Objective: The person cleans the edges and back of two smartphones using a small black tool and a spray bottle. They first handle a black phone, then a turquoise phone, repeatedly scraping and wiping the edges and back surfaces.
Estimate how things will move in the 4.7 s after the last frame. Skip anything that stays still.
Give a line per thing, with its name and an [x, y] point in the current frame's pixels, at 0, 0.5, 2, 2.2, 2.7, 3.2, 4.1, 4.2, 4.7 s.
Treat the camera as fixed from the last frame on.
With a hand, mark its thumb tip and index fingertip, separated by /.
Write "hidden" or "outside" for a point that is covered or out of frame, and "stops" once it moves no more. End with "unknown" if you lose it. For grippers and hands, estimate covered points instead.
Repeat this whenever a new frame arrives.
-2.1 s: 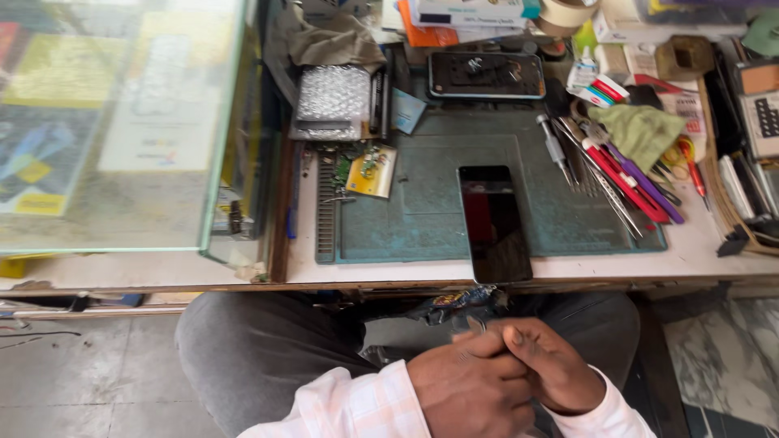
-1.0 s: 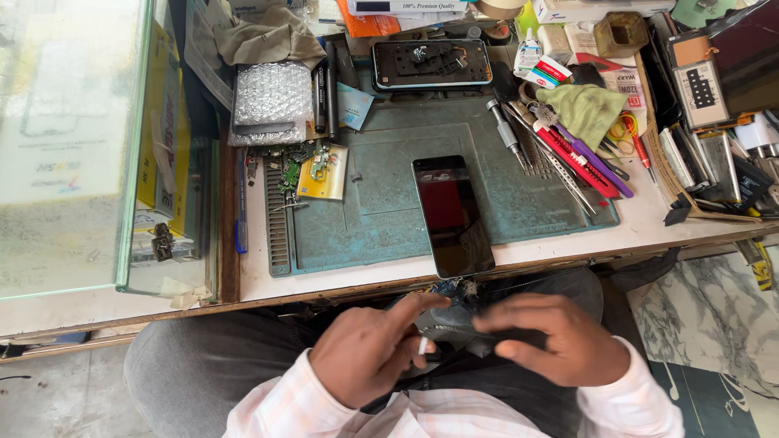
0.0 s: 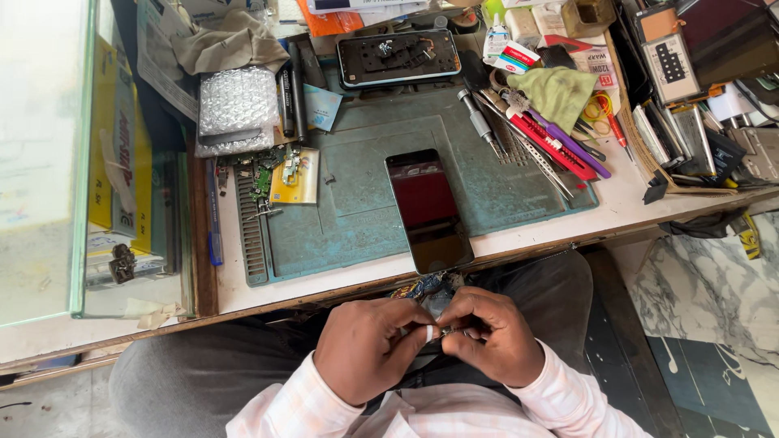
turquoise smartphone with black screen: [428, 211] [428, 211] [243, 319] [259, 353] [329, 393] [335, 399] [355, 379] stops
small metal SIM ejector pin: [443, 331] [427, 316] [414, 300] [441, 300] [386, 373] [383, 380] [391, 402] [397, 397] [395, 396]
left hand: [425, 332]/[427, 324] [378, 321]/[386, 305] [246, 433]/[318, 232] outside/[319, 275] outside/[373, 348] outside/[374, 354] [367, 415]/[387, 331] [368, 413]/[388, 330] [362, 419]/[386, 334]
right hand: [445, 342]/[445, 327] [426, 330]/[432, 319] [434, 324]/[429, 297] [441, 332]/[426, 303] [386, 417]/[376, 376] [387, 420]/[374, 395] [397, 432]/[385, 409] [401, 423]/[388, 404] [399, 420]/[387, 402]

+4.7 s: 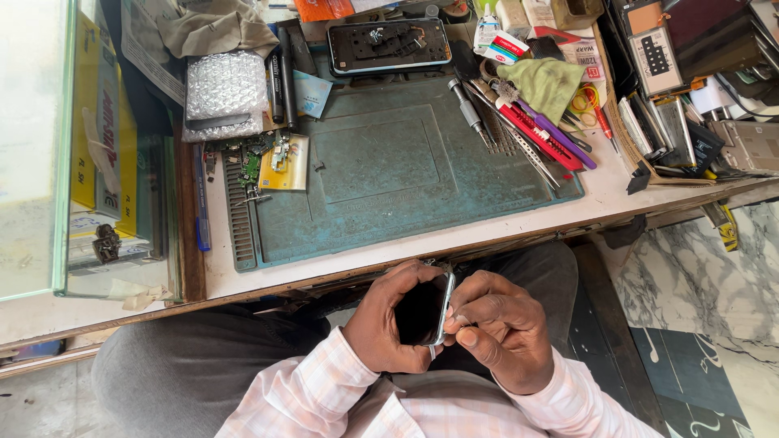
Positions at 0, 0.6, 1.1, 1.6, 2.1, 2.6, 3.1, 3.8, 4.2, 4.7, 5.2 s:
turquoise smartphone with black screen: [424, 311] [421, 310] [408, 309] [402, 300] [362, 292] [312, 232] [277, 180] [283, 169] [282, 176] [276, 181] [254, 186]
small metal SIM ejector pin: [460, 319] [447, 320] [427, 320] [494, 262] hidden hidden hidden hidden hidden hidden hidden
left hand: [428, 344]/[443, 280] [428, 346]/[439, 282] [420, 346]/[426, 282] [411, 336]/[409, 270] [369, 338]/[363, 244] [367, 267]/[357, 171] [329, 216]/[315, 119] [331, 199]/[314, 115] [331, 204]/[313, 121] [328, 211]/[305, 127] [312, 219]/[283, 127]
right hand: [466, 335]/[453, 324] [455, 332]/[448, 324] [434, 326]/[429, 319] [492, 280]/[482, 271] [427, 302]/[411, 296] [422, 248]/[416, 241] [372, 190]/[374, 184] [379, 169]/[371, 167] [377, 171]/[372, 173] [383, 179]/[374, 174] [383, 194]/[378, 182]

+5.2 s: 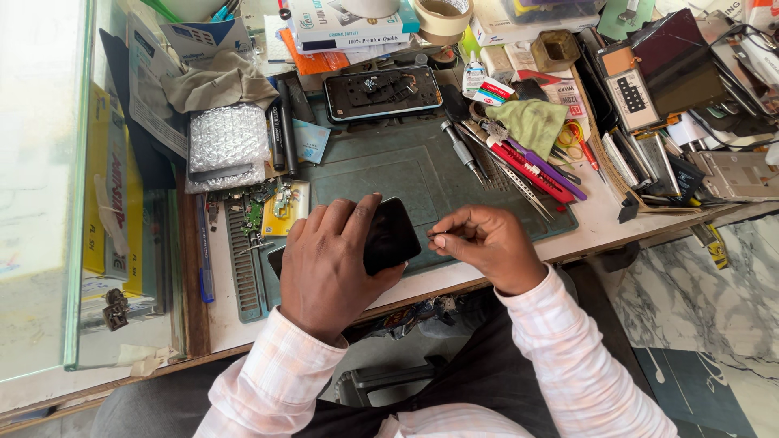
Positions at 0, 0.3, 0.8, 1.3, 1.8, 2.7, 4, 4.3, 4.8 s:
turquoise smartphone with black screen: [348, 245] [346, 250] [335, 260] [322, 267] [318, 269] [325, 266] [410, 103] [377, 90] [324, 69]
small SIM card tray: [431, 236] [434, 244] [426, 195] [394, 136] [382, 123] stops
left hand: [393, 269]/[375, 196] [393, 276]/[373, 200] [384, 286]/[367, 211] [371, 290]/[357, 217] [366, 292]/[352, 218] [355, 319]/[330, 211] [393, 107]/[417, 99] [372, 46]/[391, 65] [290, 62]/[328, 64]
right hand: [443, 242]/[437, 231] [443, 254]/[440, 244] [429, 208]/[426, 199] [381, 137]/[378, 131] [421, 104]/[413, 92] [431, 105]/[440, 99] [468, 181]/[466, 169] [437, 180]/[427, 171] [415, 181]/[405, 162]

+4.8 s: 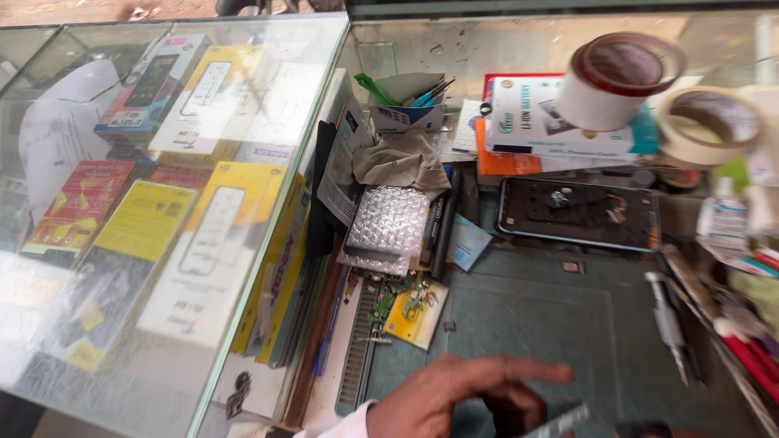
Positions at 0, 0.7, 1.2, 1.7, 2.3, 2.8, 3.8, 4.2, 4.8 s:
turquoise smartphone with black screen: [548, 426] outside outside outside outside outside outside outside outside
left hand: outside/[550, 369] outside outside outside outside outside outside outside outside
right hand: [604, 413]/[598, 378] outside outside outside outside outside outside outside outside

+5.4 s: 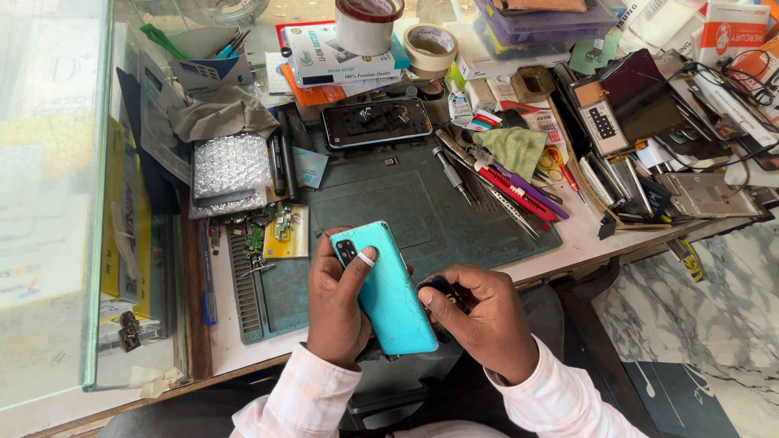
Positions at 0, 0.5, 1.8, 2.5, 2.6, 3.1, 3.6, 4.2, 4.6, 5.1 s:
turquoise smartphone with black screen: [385, 288] [384, 281] [384, 281] [385, 279] [386, 279] [387, 277] [387, 278] [398, 278] stops
small black pry tool: [441, 292] [442, 289] [435, 278] [437, 279] [437, 279] [437, 280] [439, 271] [449, 277] stops
left hand: [373, 253]/[364, 240] [377, 253]/[362, 245] [383, 249]/[368, 243] [383, 244]/[372, 244] [384, 244]/[372, 245] [384, 241]/[373, 241] [388, 241]/[375, 243] [399, 240]/[387, 245] [406, 239]/[392, 240] [411, 241]/[394, 240]
right hand: [424, 297]/[422, 297] [426, 287]/[433, 285] [420, 279]/[424, 280] [430, 275]/[424, 271] [431, 275]/[427, 270] [425, 272]/[428, 272] [424, 267]/[425, 269] [437, 275]/[437, 276] [439, 274]/[441, 277] [440, 265]/[440, 269]

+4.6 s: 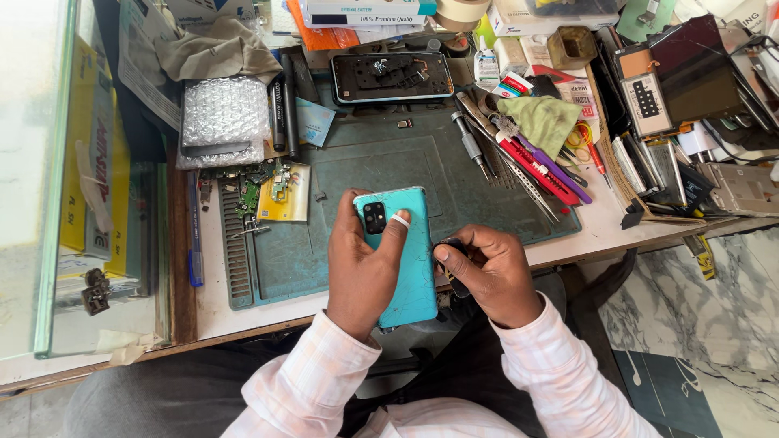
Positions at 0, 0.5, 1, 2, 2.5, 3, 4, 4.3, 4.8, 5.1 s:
turquoise smartphone with black screen: [397, 257] [399, 257] [391, 264] [387, 272] [387, 268] [386, 276] [386, 280] [386, 281] [390, 278] [392, 275]
small black pry tool: [454, 262] [456, 257] [449, 261] [448, 248] [440, 240] [436, 250] [441, 275] [443, 265] [449, 258] [451, 255]
left hand: [405, 212]/[388, 212] [410, 215]/[389, 211] [398, 220]/[379, 194] [395, 228]/[386, 195] [388, 223]/[380, 195] [393, 231]/[378, 200] [398, 229]/[387, 202] [397, 232]/[386, 205] [402, 233]/[385, 203] [404, 232]/[385, 201]
right hand: [440, 255]/[441, 259] [442, 246]/[442, 250] [442, 250]/[438, 250] [428, 246]/[432, 251] [423, 238]/[425, 245] [425, 247]/[423, 253] [431, 274]/[428, 279] [429, 265]/[425, 274] [427, 254]/[425, 262] [430, 248]/[428, 256]

